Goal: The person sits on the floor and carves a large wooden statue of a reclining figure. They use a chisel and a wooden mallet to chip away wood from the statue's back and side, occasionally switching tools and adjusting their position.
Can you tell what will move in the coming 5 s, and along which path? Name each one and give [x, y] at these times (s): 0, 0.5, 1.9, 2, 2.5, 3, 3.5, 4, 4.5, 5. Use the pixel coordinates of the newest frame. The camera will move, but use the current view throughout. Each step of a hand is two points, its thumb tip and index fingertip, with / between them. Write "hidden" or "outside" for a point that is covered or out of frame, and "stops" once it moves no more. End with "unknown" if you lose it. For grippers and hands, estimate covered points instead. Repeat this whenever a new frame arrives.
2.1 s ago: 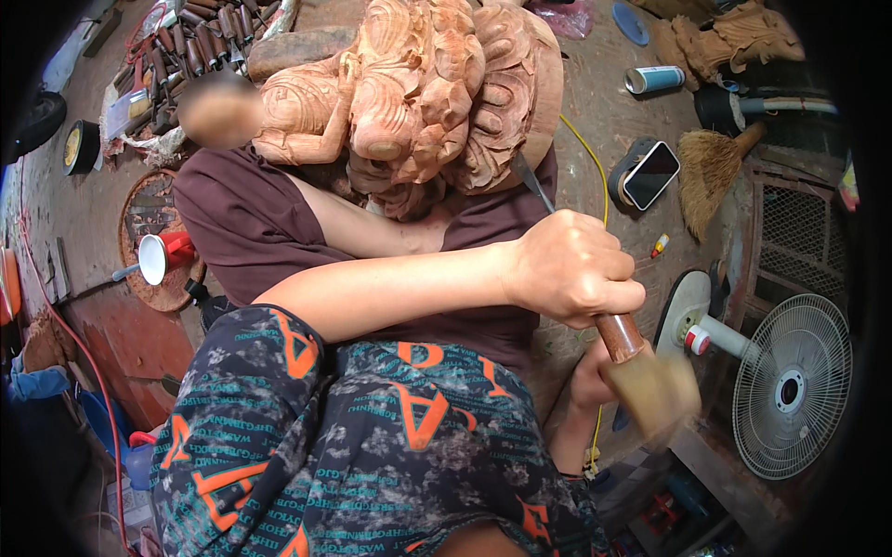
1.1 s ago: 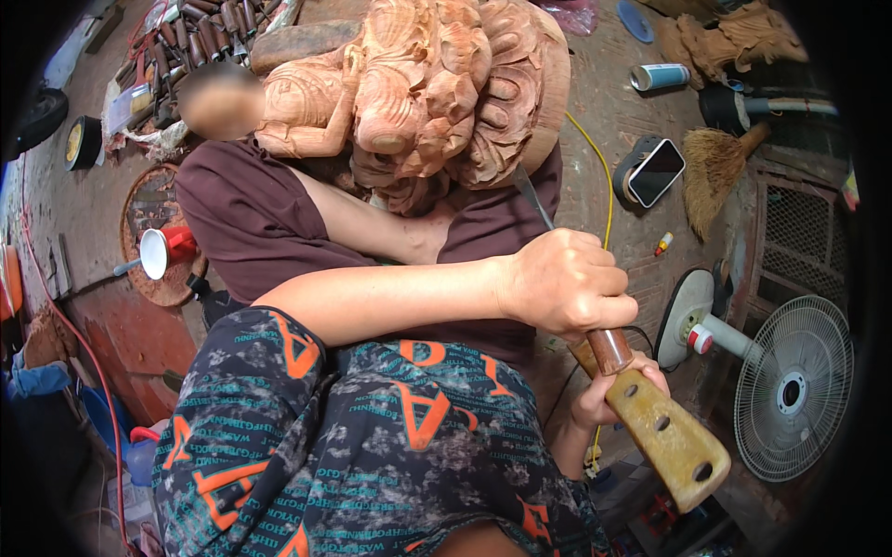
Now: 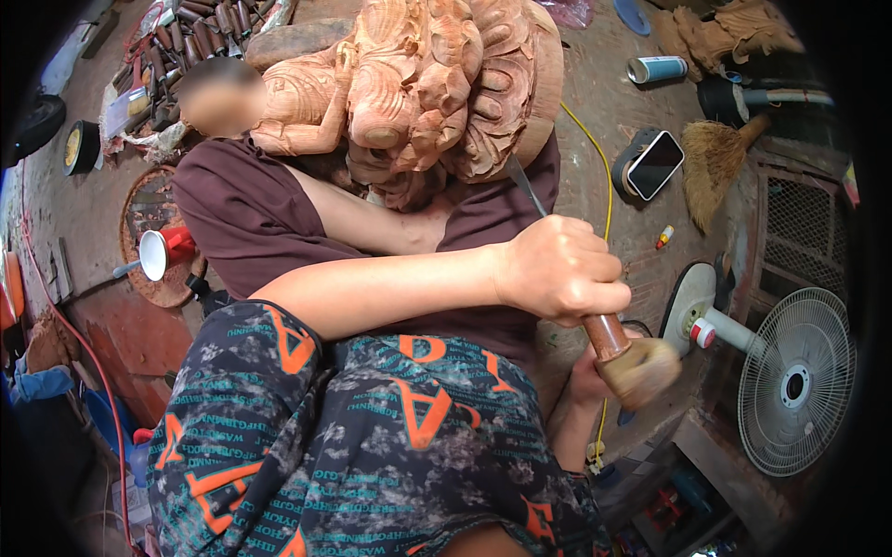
flat wooden mallet with holes: [634, 370] [626, 402] [656, 375] [658, 384] [649, 429] [654, 403] [684, 367] [699, 356] [695, 358] [587, 312]
chisel with reddish-brown wooden handle: [567, 260] [564, 261] [576, 261] [576, 258] [584, 253] [580, 247] [612, 238] [624, 215] [629, 208] [612, 189]
left hand: [597, 316]/[591, 295] [586, 311]/[585, 294] [608, 323]/[609, 302] [610, 317]/[610, 295] [613, 311]/[607, 287] [606, 304]/[606, 283] [644, 293]/[643, 265] [674, 255]/[656, 233] [685, 248]/[663, 218] [670, 204]/[664, 145]
right hand: [611, 343]/[631, 345] [612, 343]/[629, 351] [604, 325]/[628, 332] [612, 328]/[641, 337] [619, 345]/[652, 345] [615, 334]/[640, 335] [628, 331]/[668, 323] [652, 324]/[675, 322] [641, 312]/[664, 313] [569, 286]/[597, 262]

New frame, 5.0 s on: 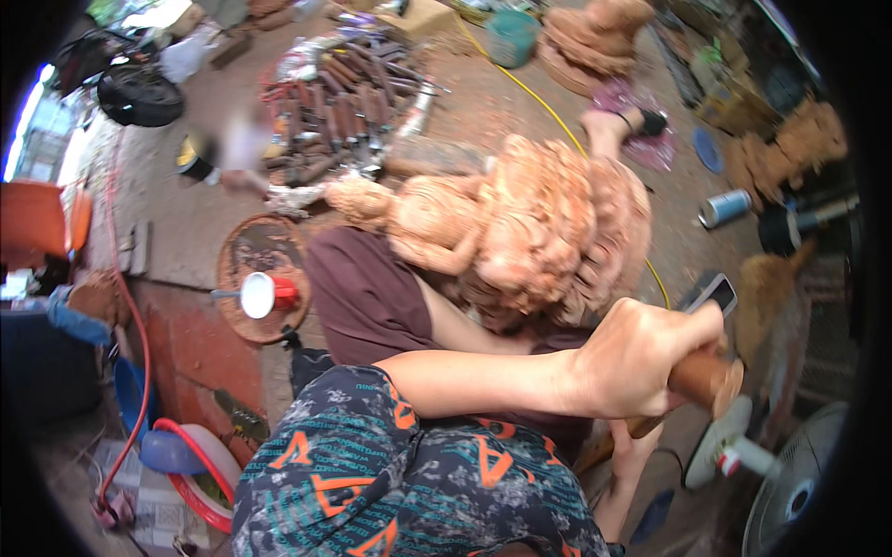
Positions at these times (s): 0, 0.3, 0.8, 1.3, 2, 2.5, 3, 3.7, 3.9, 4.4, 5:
flat wooden mallet with holes: [624, 434] [616, 355] [620, 347] [639, 330] [643, 259] [635, 253] [640, 255] [645, 258] [645, 256] [632, 241] [779, 264]
chisel with reddish-brown wooden handle: [655, 356] [431, 144] [395, 93] hidden hidden hidden hidden hidden hidden hidden hidden
left hand: [692, 366]/[693, 331] [470, 95]/[446, 64] [414, 97]/[402, 82] [333, 113]/[330, 114] [389, 124]/[379, 119] [396, 121]/[388, 117] [333, 89]/[337, 89] [313, 107]/[306, 97] [311, 111]/[305, 101] [281, 136]/[274, 130] [767, 313]/[788, 270]
right hand: [615, 413]/[641, 396] [582, 394]/[601, 369] [585, 386]/[609, 353] [596, 374]/[618, 339] [597, 303]/[622, 267] [592, 298]/[632, 250] [591, 301]/[637, 249] [592, 303]/[633, 260] [595, 297]/[626, 264] [582, 297]/[612, 256] [749, 300]/[760, 271]

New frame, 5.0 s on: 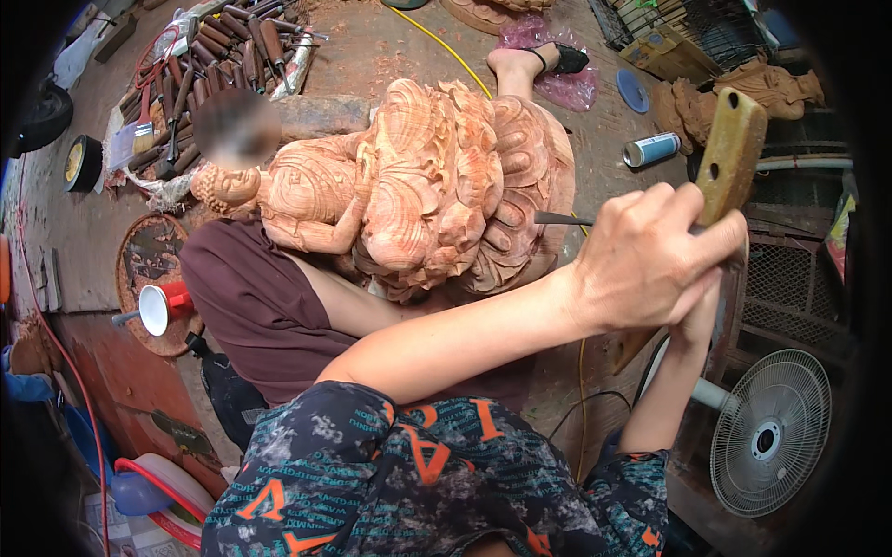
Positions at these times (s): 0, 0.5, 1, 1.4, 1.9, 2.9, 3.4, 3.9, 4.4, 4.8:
flat wooden mallet with holes: [714, 209] [737, 227] [710, 166] [715, 172] [729, 192] [734, 262] [725, 281] [720, 310] [693, 360] [680, 383]
narrow gouge with dark wooden handle: [638, 231] [621, 183] [583, 143] [588, 146] [596, 161] [611, 185] [615, 208] [616, 236] [596, 280] [596, 298]
left hand: [705, 268]/[731, 223] [687, 182]/[683, 134] [621, 105]/[600, 58] [632, 109]/[607, 67] [646, 127]/[628, 85] [675, 175]/[674, 133] [681, 212]/[693, 172] [675, 258]/[700, 220] [640, 326]/[675, 296] [641, 358]/[666, 344]
right hand: [679, 247]/[690, 215] [715, 230]/[719, 183] [698, 192]/[701, 158] [706, 219]/[706, 159] [712, 235]/[715, 179] [700, 290]/[722, 251] [695, 309]/[721, 275] [677, 333]/[721, 300] [652, 364]/[691, 348] [622, 375]/[668, 354]

